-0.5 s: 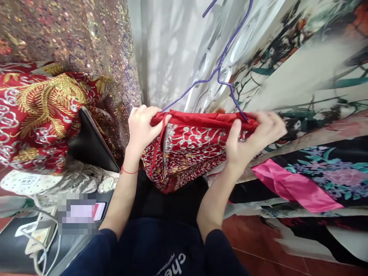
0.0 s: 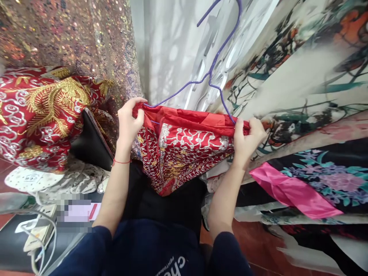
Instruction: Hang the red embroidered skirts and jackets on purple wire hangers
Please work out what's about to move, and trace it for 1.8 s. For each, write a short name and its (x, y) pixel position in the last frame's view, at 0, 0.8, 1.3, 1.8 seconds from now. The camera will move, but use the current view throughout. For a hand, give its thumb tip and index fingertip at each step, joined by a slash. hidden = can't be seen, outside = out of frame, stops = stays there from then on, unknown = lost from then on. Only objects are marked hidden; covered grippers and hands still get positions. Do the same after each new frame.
red embroidered skirt: (184, 147) (179, 155) (176, 162) (176, 168)
purple wire hanger: (207, 81) (202, 80) stops
left hand: (140, 113)/(147, 105) (126, 123)/(128, 117) (123, 126)/(127, 122) (150, 144)/(151, 146)
right hand: (241, 120)/(243, 132) (249, 138)/(244, 136) (211, 177)/(233, 158) (216, 164)/(222, 166)

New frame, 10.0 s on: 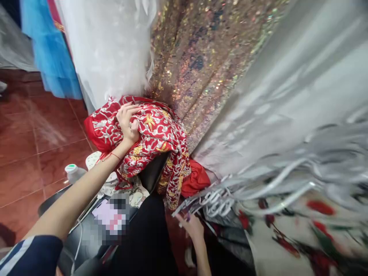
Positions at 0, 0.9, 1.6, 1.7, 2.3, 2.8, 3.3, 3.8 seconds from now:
red embroidered skirt: (147, 138) (152, 145) stops
purple wire hanger: hidden hidden hidden hidden outside outside (367, 188) (328, 170)
left hand: (137, 121)/(141, 112) outside/(286, 249) unknown

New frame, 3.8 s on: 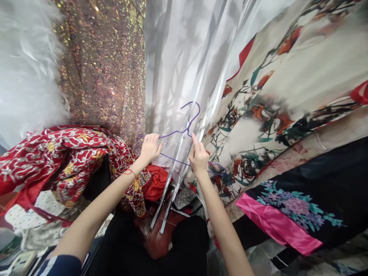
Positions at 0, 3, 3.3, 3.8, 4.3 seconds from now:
red embroidered skirt: (78, 153) (171, 201) (174, 199) (173, 208) (182, 208)
left hand: (161, 143)/(160, 136) (165, 178)/(161, 175) (163, 175)/(161, 171) (154, 166)/(155, 160) (167, 145)/(169, 152)
right hand: (195, 147)/(192, 136) (183, 208)/(199, 199) (194, 211)/(205, 201) (212, 211)/(212, 215) (225, 206)/(223, 209)

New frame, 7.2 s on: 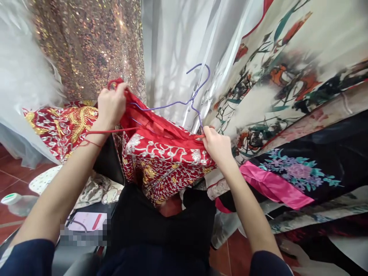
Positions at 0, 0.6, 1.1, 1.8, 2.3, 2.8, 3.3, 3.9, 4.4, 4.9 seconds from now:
red embroidered skirt: (164, 157) (187, 163) (184, 165) (183, 158) (181, 161) (178, 160) (179, 161) (180, 153) (179, 160) (182, 158)
purple wire hanger: (190, 106) (197, 108) (196, 107) (197, 106) (198, 106) (198, 107) (200, 107) (200, 106) (200, 108) (197, 105)
left hand: (127, 94)/(127, 88) (155, 136)/(161, 125) (153, 141)/(157, 131) (152, 116)/(155, 111) (161, 120)/(161, 115) (147, 111)/(149, 114) (149, 111)/(149, 117) (156, 120)/(149, 125) (154, 125)/(151, 121) (150, 116)/(149, 118)
right hand: (204, 136)/(204, 135) (220, 131)/(218, 129) (219, 132)/(216, 130) (214, 130)/(214, 131) (211, 132)/(211, 129) (188, 162)/(191, 152) (213, 142)/(216, 142) (187, 149)/(187, 143) (213, 154)/(215, 139) (235, 129)/(231, 135)

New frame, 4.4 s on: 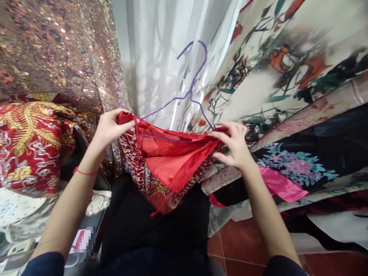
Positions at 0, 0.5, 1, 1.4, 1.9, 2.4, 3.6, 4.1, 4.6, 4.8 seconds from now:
red embroidered skirt: (170, 163) (172, 160) (172, 158) (171, 158) (168, 161) (167, 160) (167, 167) (166, 166) (172, 158) (174, 155)
left hand: (134, 122)/(131, 118) (129, 111)/(128, 115) (121, 102)/(129, 108) (105, 97)/(135, 112) (122, 111)/(137, 119) (136, 142)/(145, 126) (151, 123)/(147, 118) unknown
right hand: (207, 153)/(208, 135) (228, 123)/(224, 129) (221, 148)/(214, 129) (194, 148)/(188, 136) (156, 125)/(153, 128) (152, 118)/(153, 122) (111, 99)/(117, 98) (105, 102)/(111, 103) (141, 122)/(141, 109) (156, 164)/(156, 167)

